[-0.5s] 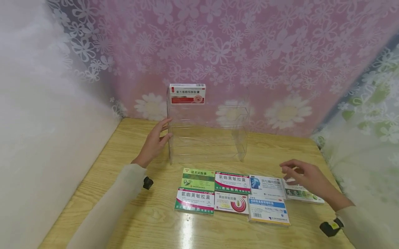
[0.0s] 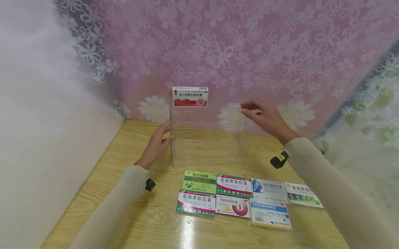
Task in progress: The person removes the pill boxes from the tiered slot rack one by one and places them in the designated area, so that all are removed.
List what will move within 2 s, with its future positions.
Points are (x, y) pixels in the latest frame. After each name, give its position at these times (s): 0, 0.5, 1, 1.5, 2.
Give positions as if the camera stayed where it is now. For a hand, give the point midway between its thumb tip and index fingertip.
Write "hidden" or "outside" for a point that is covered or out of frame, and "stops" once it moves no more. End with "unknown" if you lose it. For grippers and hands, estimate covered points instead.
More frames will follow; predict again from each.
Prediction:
red and white pill box: (190, 97) (190, 97) (190, 97) (207, 85) (263, 103)
right hand: (245, 109) (212, 92) (206, 91) (227, 81) (284, 100)

